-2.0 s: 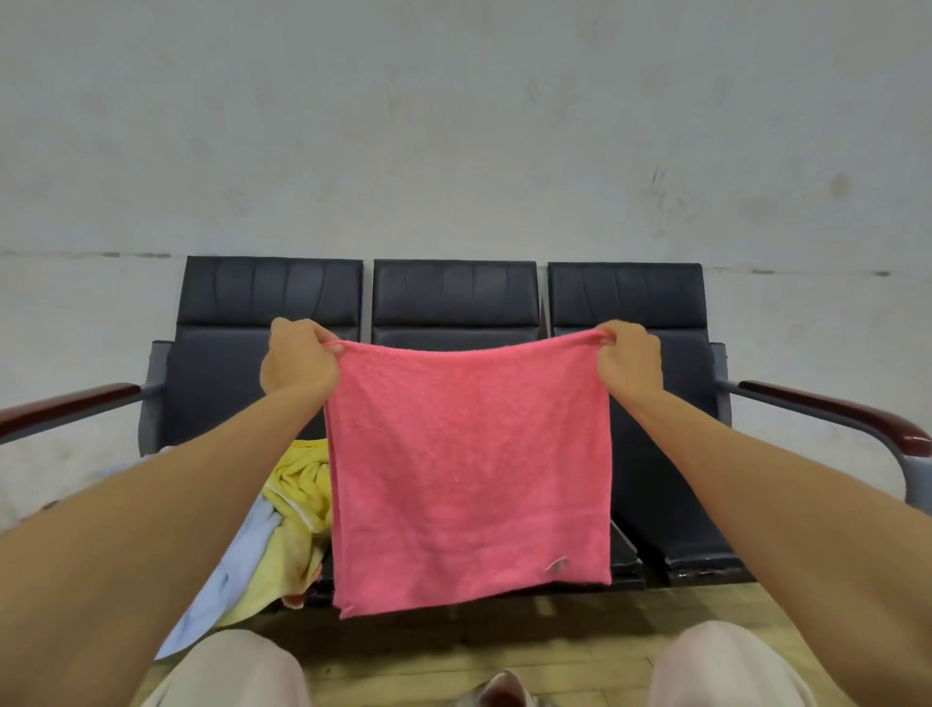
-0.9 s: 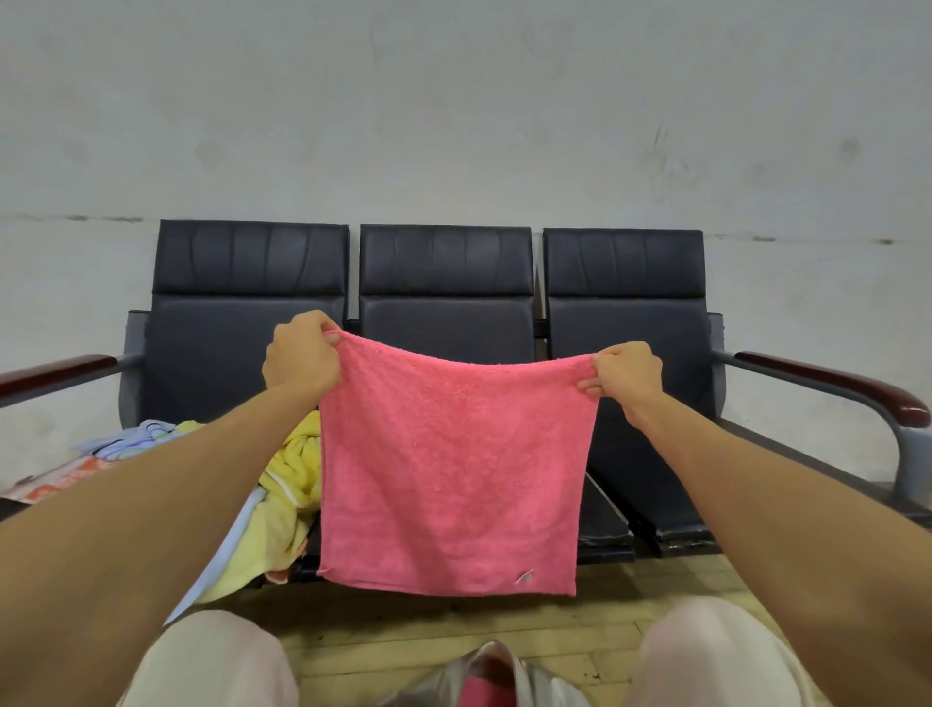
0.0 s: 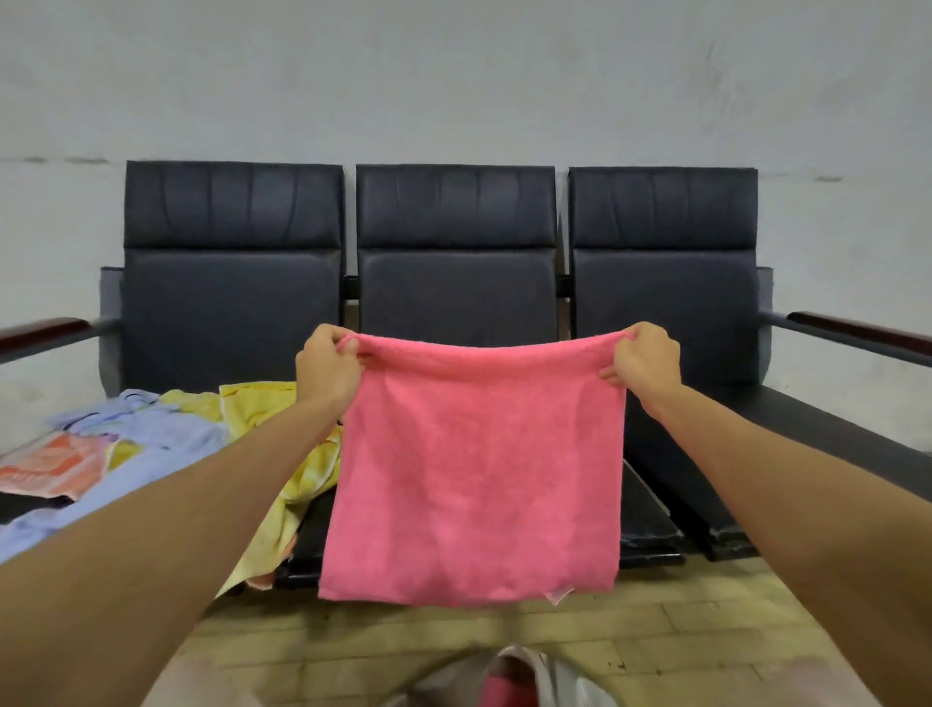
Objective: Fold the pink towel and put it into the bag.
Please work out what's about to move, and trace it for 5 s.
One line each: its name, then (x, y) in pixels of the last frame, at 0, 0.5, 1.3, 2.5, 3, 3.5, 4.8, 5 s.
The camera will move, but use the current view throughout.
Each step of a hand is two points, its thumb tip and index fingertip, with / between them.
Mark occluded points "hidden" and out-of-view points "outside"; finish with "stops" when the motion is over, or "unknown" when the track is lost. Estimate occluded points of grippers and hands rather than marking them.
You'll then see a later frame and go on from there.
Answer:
pink towel: (481, 469) (492, 521) (488, 494) (468, 499) (477, 525) (527, 527) (511, 545) (535, 606)
left hand: (346, 345)/(358, 344) (392, 451)/(398, 456) (391, 460)/(392, 460) (394, 501)/(380, 501) (397, 452)/(389, 460) (527, 436)/(526, 463) (461, 552)/(464, 518) (483, 603)/(481, 579)
right hand: (630, 351)/(618, 347) (590, 455)/(574, 466) (591, 445)/(575, 450) (563, 493)/(578, 499) (547, 488)/(563, 502) (569, 497)/(564, 498) (505, 495)/(481, 486) (539, 546)/(518, 546)

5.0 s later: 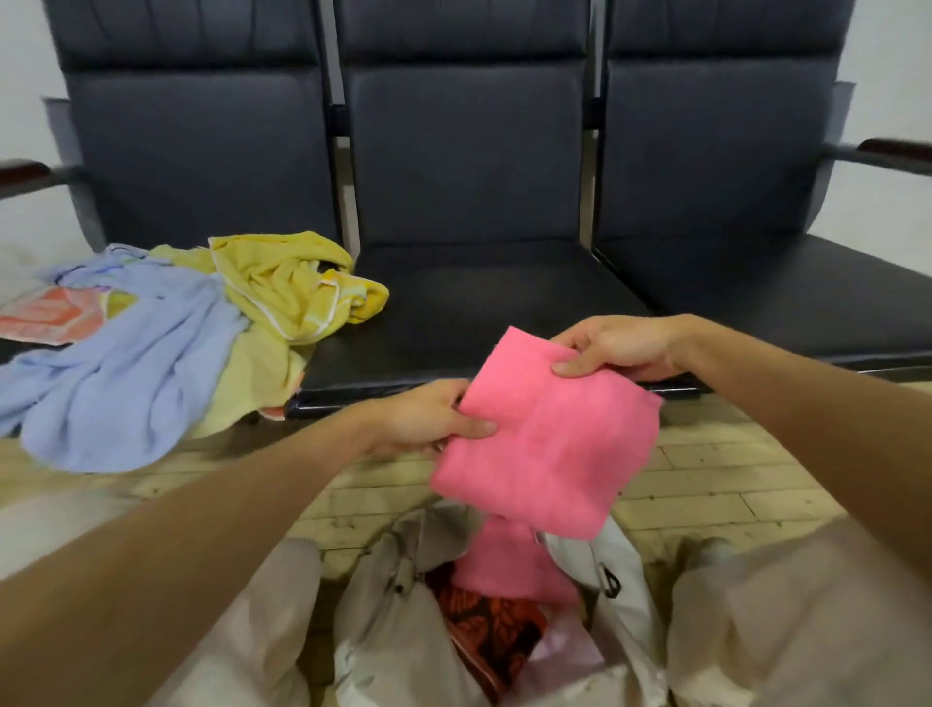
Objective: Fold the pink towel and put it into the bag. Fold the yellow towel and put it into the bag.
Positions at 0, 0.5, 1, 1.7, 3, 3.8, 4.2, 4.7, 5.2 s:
pink towel: (548, 437) (549, 607) (529, 616) (519, 562) (525, 549) stops
yellow towel with white trim: (291, 284) (291, 284) (291, 284) (291, 284) (291, 284) (299, 282) (306, 292) (399, 310) (422, 323)
white zippered bag: (502, 620) (502, 620) (516, 627) (512, 616) (494, 552) stops
left hand: (496, 431)/(494, 412) (496, 554)/(505, 552) (537, 507)/(554, 499) (566, 455)/(567, 455) (519, 437)/(530, 437) (292, 330)/(301, 316) (298, 348)/(302, 330) (401, 336)/(410, 307) (465, 348)/(461, 354)
right hand: (556, 379)/(533, 381) (575, 561)/(579, 561) (555, 557)/(555, 550) (515, 562)/(547, 520) (560, 455)/(550, 455) (346, 306)/(344, 303) (365, 312)/(374, 315) (518, 309)/(508, 307) (559, 282)/(552, 287)

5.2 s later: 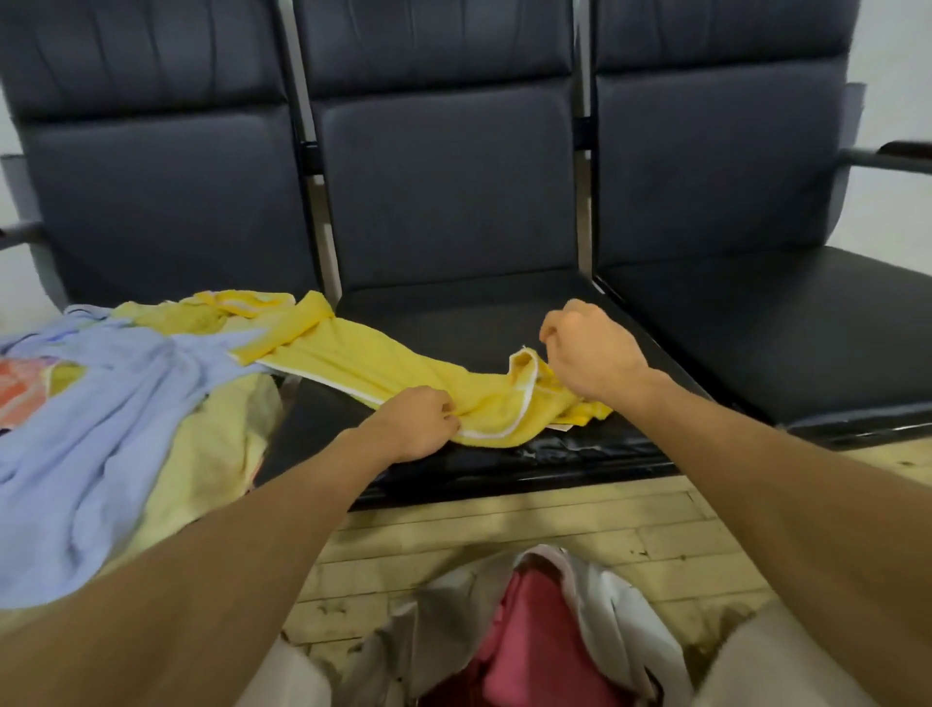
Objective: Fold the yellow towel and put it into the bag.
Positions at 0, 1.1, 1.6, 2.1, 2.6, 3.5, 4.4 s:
yellow towel with white trim: (408, 372) (495, 465) (499, 458) (485, 454) (478, 461) (497, 446) (488, 399)
left hand: (451, 413)/(447, 418) (429, 446)/(373, 462) (381, 404)/(379, 422) (314, 371)/(331, 369) (281, 372)/(283, 401) (314, 333)/(323, 333) (253, 285)/(266, 280)
right hand: (557, 333)/(549, 336) (491, 403)/(515, 409) (518, 380)/(515, 368) (552, 353)/(573, 332) (577, 381)/(582, 355) (624, 327)/(622, 306) (631, 238)/(611, 208)

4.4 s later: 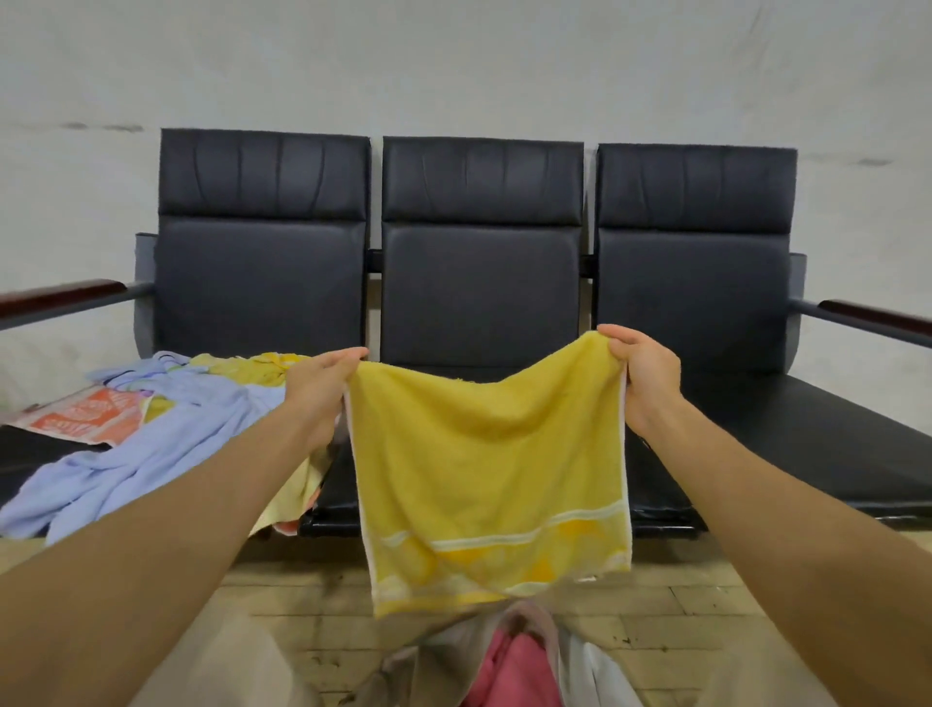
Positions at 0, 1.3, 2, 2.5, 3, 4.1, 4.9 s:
yellow towel with white trim: (492, 474) (489, 404) (462, 435) (461, 440) (486, 485) (490, 487) (482, 463)
left hand: (357, 352)/(362, 349) (295, 235)/(303, 247) (283, 240)/(302, 243) (298, 279)/(303, 288) (356, 372)/(351, 372) (412, 469)/(415, 464) (369, 425)/(372, 429)
right hand: (613, 349)/(600, 329) (695, 276)/(703, 276) (701, 294)/(679, 303) (649, 314)/(632, 321) (609, 354)/(604, 358) (557, 479)/(548, 464) (593, 423)/(582, 429)

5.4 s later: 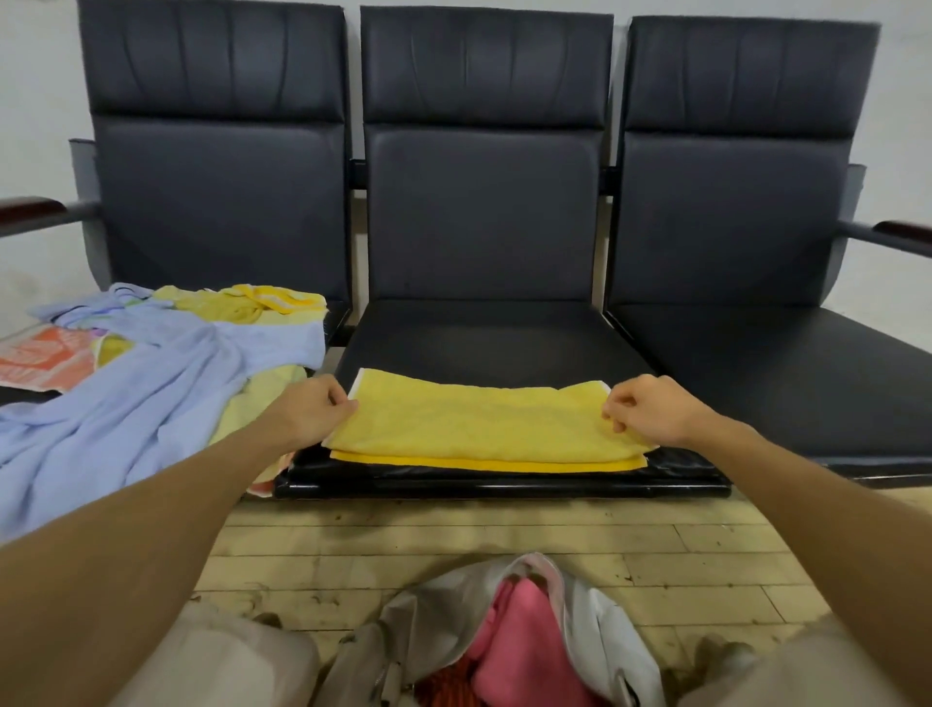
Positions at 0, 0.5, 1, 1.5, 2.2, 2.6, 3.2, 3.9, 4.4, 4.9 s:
yellow towel with white trim: (485, 423) (491, 428) (481, 427) (536, 435) (495, 411) (510, 453) (583, 655) outside (483, 698) (461, 630)
white zippered bag: (495, 641) (495, 641) (495, 641) (495, 641) (495, 641) (495, 641) (495, 641) outside outside outside
left hand: (356, 397)/(344, 413) (385, 401)/(364, 402) (369, 325)/(350, 332) (553, 366)/(543, 368) (451, 379)/(435, 340) (461, 438)/(459, 412) (516, 662)/(519, 618) (470, 635)/(462, 616) (434, 582)/(422, 611) (433, 572)/(422, 605)
right hand: (609, 401)/(605, 420) (587, 409)/(616, 412) (560, 412)/(542, 382) (588, 360)/(570, 401) (520, 381)/(513, 365) (536, 405)/(510, 389) (574, 566)/(569, 564) (543, 643)/(529, 622) (493, 689)/(479, 614) (450, 703)/(429, 642)

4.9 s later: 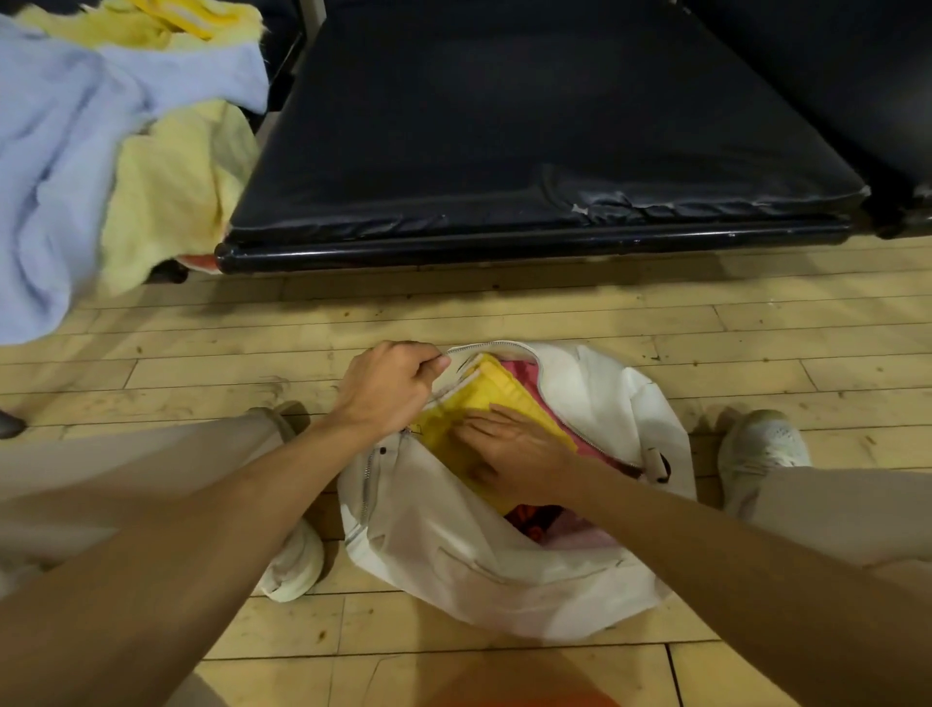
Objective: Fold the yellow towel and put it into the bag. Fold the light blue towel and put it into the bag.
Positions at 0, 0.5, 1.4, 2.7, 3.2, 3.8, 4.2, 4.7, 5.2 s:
yellow towel with white trim: (481, 408) (453, 413) (487, 418) stops
light blue towel: (66, 146) (66, 146) (66, 146) (89, 143) (198, 161) (312, 112) (357, 132) (316, 123) (346, 137)
white zippered bag: (517, 503) (522, 496) (512, 406) stops
left hand: (444, 353)/(434, 386) (441, 337)/(436, 361) (474, 356)/(464, 355) outside outside (364, 75)/(371, 87) (440, 159)/(447, 163) (401, 150)/(437, 154) (409, 147)/(364, 184)
right hand: (472, 468)/(447, 420) (456, 455)/(442, 428) (533, 354)/(527, 359) (132, 72)/(133, 102) outside outside (634, 108)/(650, 125) (511, 102)/(516, 132) (518, 134)/(512, 150)

